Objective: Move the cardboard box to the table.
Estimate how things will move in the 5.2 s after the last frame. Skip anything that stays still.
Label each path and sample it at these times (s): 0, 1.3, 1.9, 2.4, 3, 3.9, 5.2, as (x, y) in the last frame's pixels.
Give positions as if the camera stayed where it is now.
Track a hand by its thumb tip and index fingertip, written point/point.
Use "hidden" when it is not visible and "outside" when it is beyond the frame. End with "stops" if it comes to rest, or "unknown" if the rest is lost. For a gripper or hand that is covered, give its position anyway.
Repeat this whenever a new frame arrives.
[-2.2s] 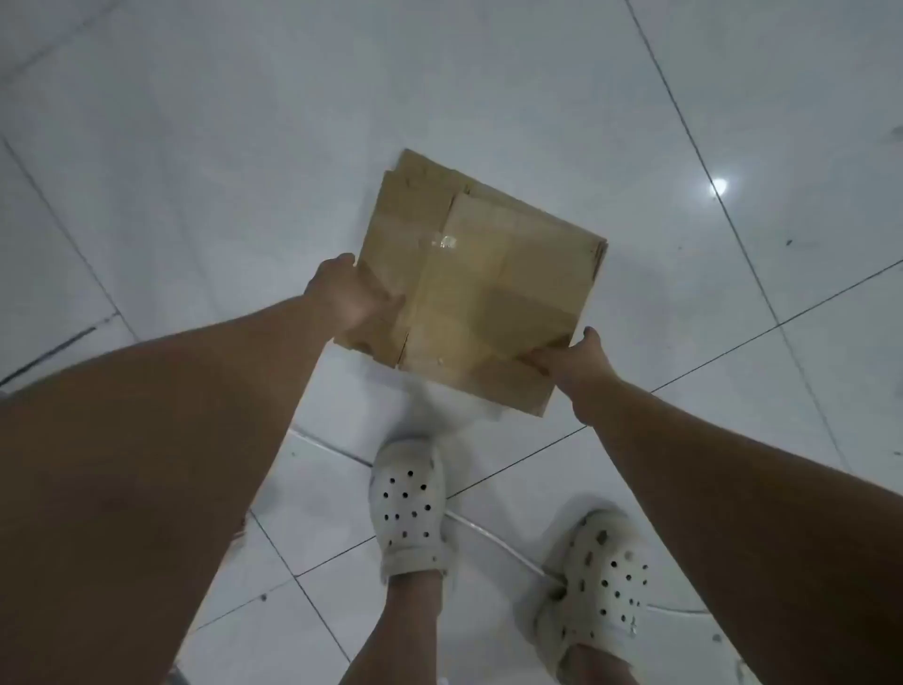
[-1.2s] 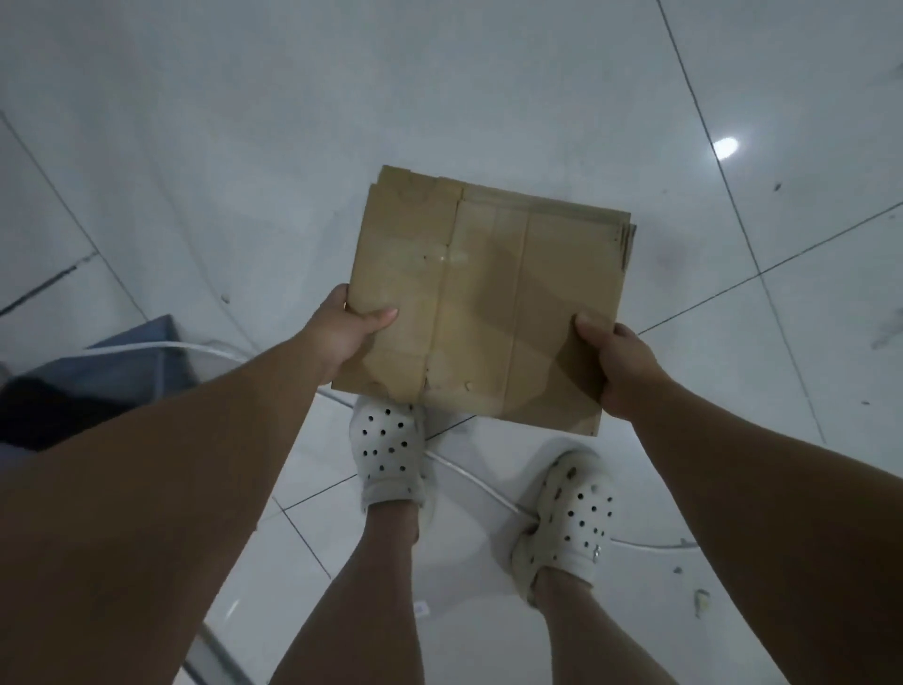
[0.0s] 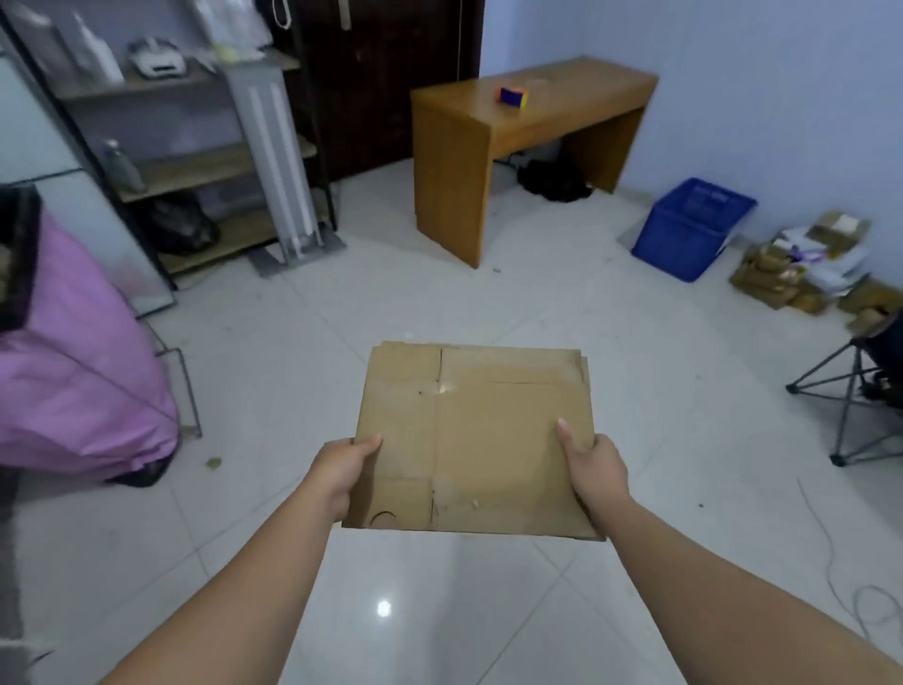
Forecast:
brown cardboard box: (476, 439) (440, 298) (428, 228) (386, 173) (365, 139) (349, 97) (423, 73)
left hand: (384, 438)/(387, 451) (355, 288)/(346, 310) (364, 221)/(363, 234) (331, 161)/(333, 172) (318, 122)/(317, 138) (318, 77)/(317, 94) (402, 59)/(399, 71)
right hand: (561, 419)/(568, 447) (505, 275)/(513, 307) (479, 208)/(489, 237) (430, 158)/(440, 185) (405, 131)/(410, 156) (378, 91)/(383, 113) (444, 68)/(447, 90)

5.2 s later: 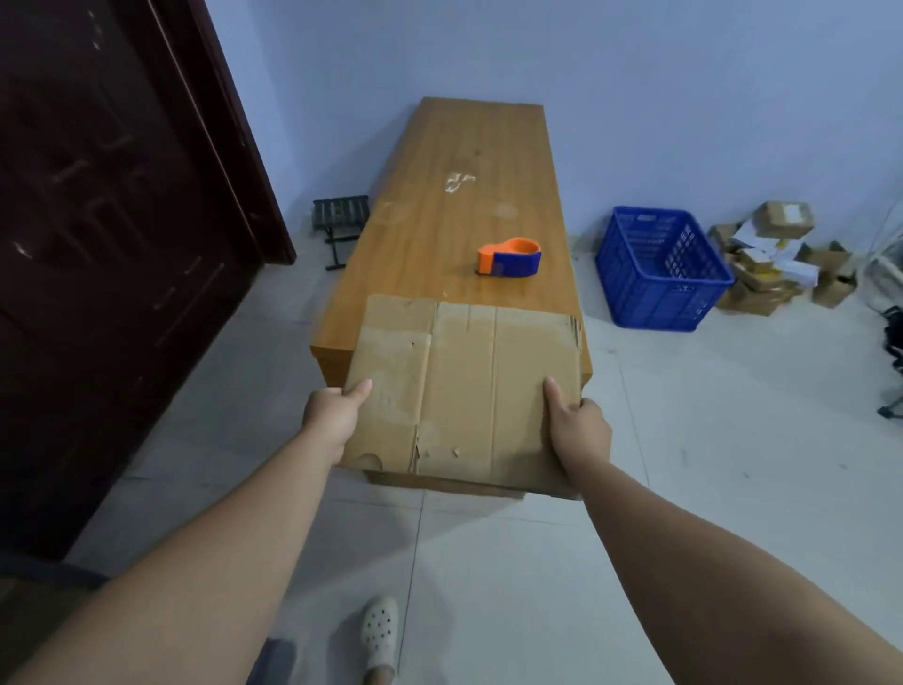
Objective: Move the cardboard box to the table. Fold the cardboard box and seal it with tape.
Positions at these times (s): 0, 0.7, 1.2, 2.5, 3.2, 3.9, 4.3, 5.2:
brown cardboard box: (466, 393) (455, 294) (461, 265) (458, 265) (441, 188) (458, 190) (459, 200) (422, 210)
flattened cardboard stack: hidden hidden hidden (458, 257) hidden hidden hidden (461, 199)
left hand: (366, 379)/(355, 397) (383, 268)/(367, 285) (396, 255)/(376, 269) (408, 272)/(393, 266) (401, 191)/(384, 189) (420, 191)/(405, 198) (415, 203)/(408, 208) (357, 173)/(389, 197)
right hand: (553, 378)/(561, 408) (523, 283)/(536, 314) (515, 245)/(533, 273) (501, 279)/(512, 273) (496, 198)/(497, 200) (504, 204)/(513, 205) (511, 207)/(513, 214) (486, 182)/(464, 216)

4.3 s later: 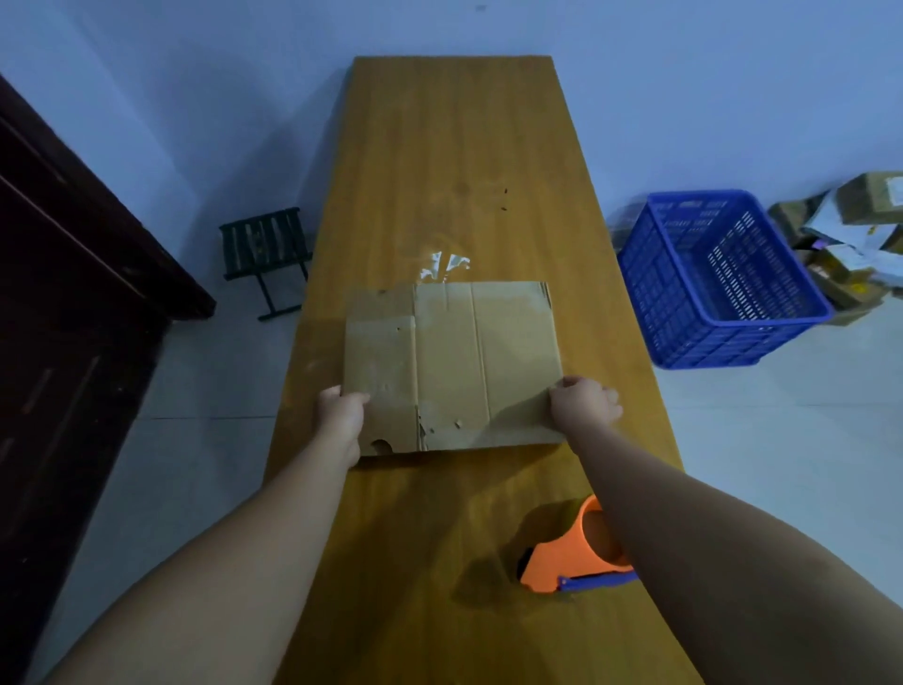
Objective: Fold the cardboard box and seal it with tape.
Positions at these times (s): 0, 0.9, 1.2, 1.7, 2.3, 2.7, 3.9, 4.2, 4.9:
brown cardboard box: (451, 367) (382, 632) outside outside outside outside outside outside outside
left hand: (364, 392)/(351, 388) (153, 623)/(285, 586) outside outside/(311, 657) outside/(379, 661) outside outside/(301, 683) outside outside
right hand: (560, 383)/(561, 381) (556, 532)/(490, 557) (533, 649)/(462, 672) outside (580, 655)/(571, 643) outside/(548, 665) outside outside outside

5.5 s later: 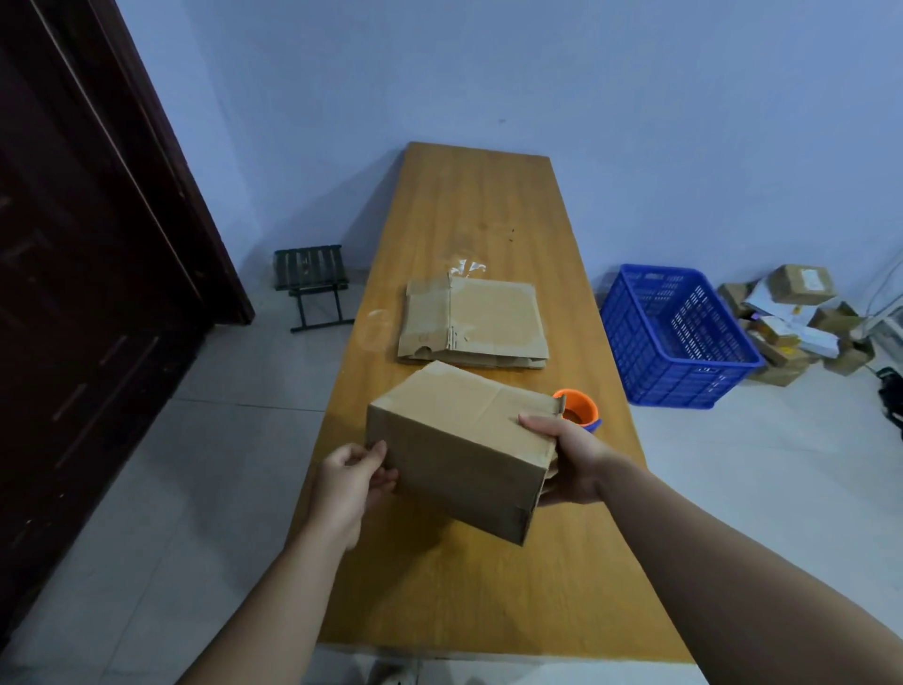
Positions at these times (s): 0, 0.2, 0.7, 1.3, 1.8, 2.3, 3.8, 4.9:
brown cardboard box: (461, 446) (464, 435) (441, 461) (441, 469) (445, 472) (441, 463) (440, 466) (448, 454)
left hand: (382, 448)/(379, 463) (376, 449)/(387, 450) (367, 471)/(389, 484) (349, 438)/(362, 448) (394, 425)/(353, 373) (414, 463)/(363, 390) (400, 466)/(371, 410) (489, 479)/(454, 413)
right hand: (513, 422)/(519, 439) (508, 424)/(535, 405) (475, 469)/(518, 386) (508, 494)/(506, 425) (500, 421)/(488, 430) (489, 476)/(477, 402) (482, 470)/(486, 402) (534, 446)/(555, 398)

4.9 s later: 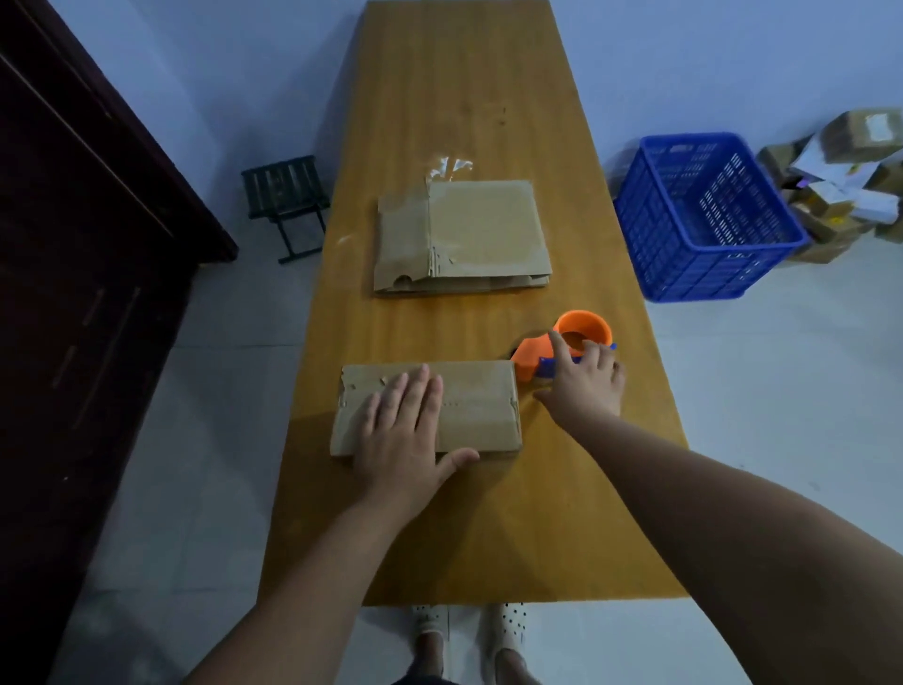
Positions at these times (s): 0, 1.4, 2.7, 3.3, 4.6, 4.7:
brown cardboard box: (427, 417) (432, 433) (400, 450) stops
orange and blue tape dispenser: (564, 347) (461, 382) (445, 367) (443, 375) (472, 375) (487, 375)
left hand: (477, 445)/(432, 367) (385, 375)/(395, 359) (391, 368)/(377, 343) (321, 397)/(330, 389) (332, 395)/(348, 391) (326, 391)/(342, 391)
right hand: (536, 383)/(559, 326) (427, 367)/(436, 345) (424, 318)/(448, 332) (444, 314)/(461, 337) (479, 403)/(491, 364) (490, 394)/(499, 368)

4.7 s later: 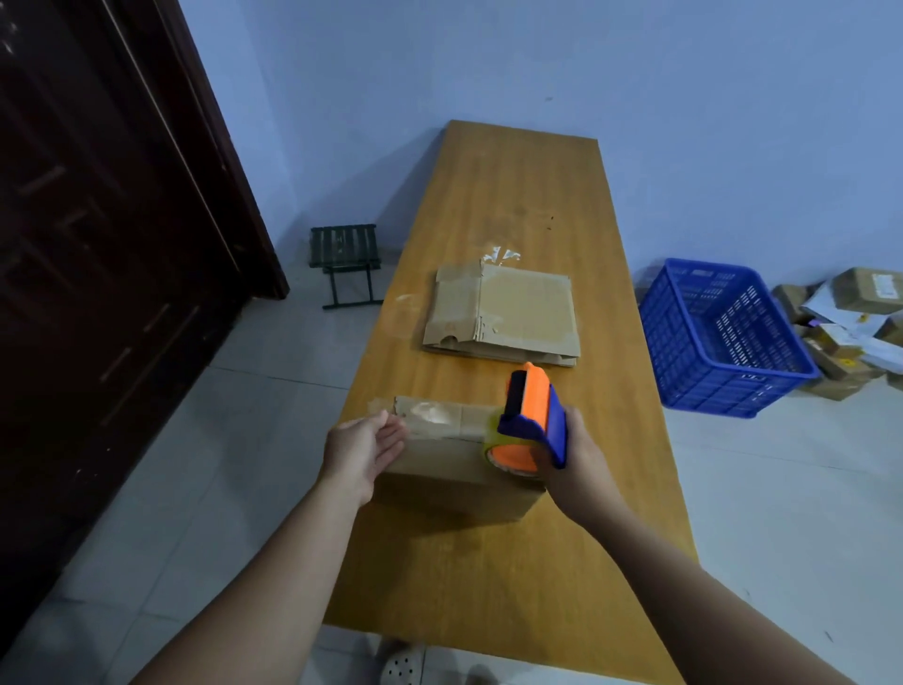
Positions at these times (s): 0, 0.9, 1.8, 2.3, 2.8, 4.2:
brown cardboard box: (454, 460) (454, 460) (447, 454) (448, 455) (447, 454) (475, 448)
orange and blue tape dispenser: (529, 419) (501, 415) (504, 416) (505, 416) (505, 415) (544, 418)
left hand: (384, 414)/(396, 418) (365, 425)/(373, 432) (386, 434)/(385, 442) (360, 456)/(370, 455) (421, 397)/(395, 377) (466, 415)/(443, 380)

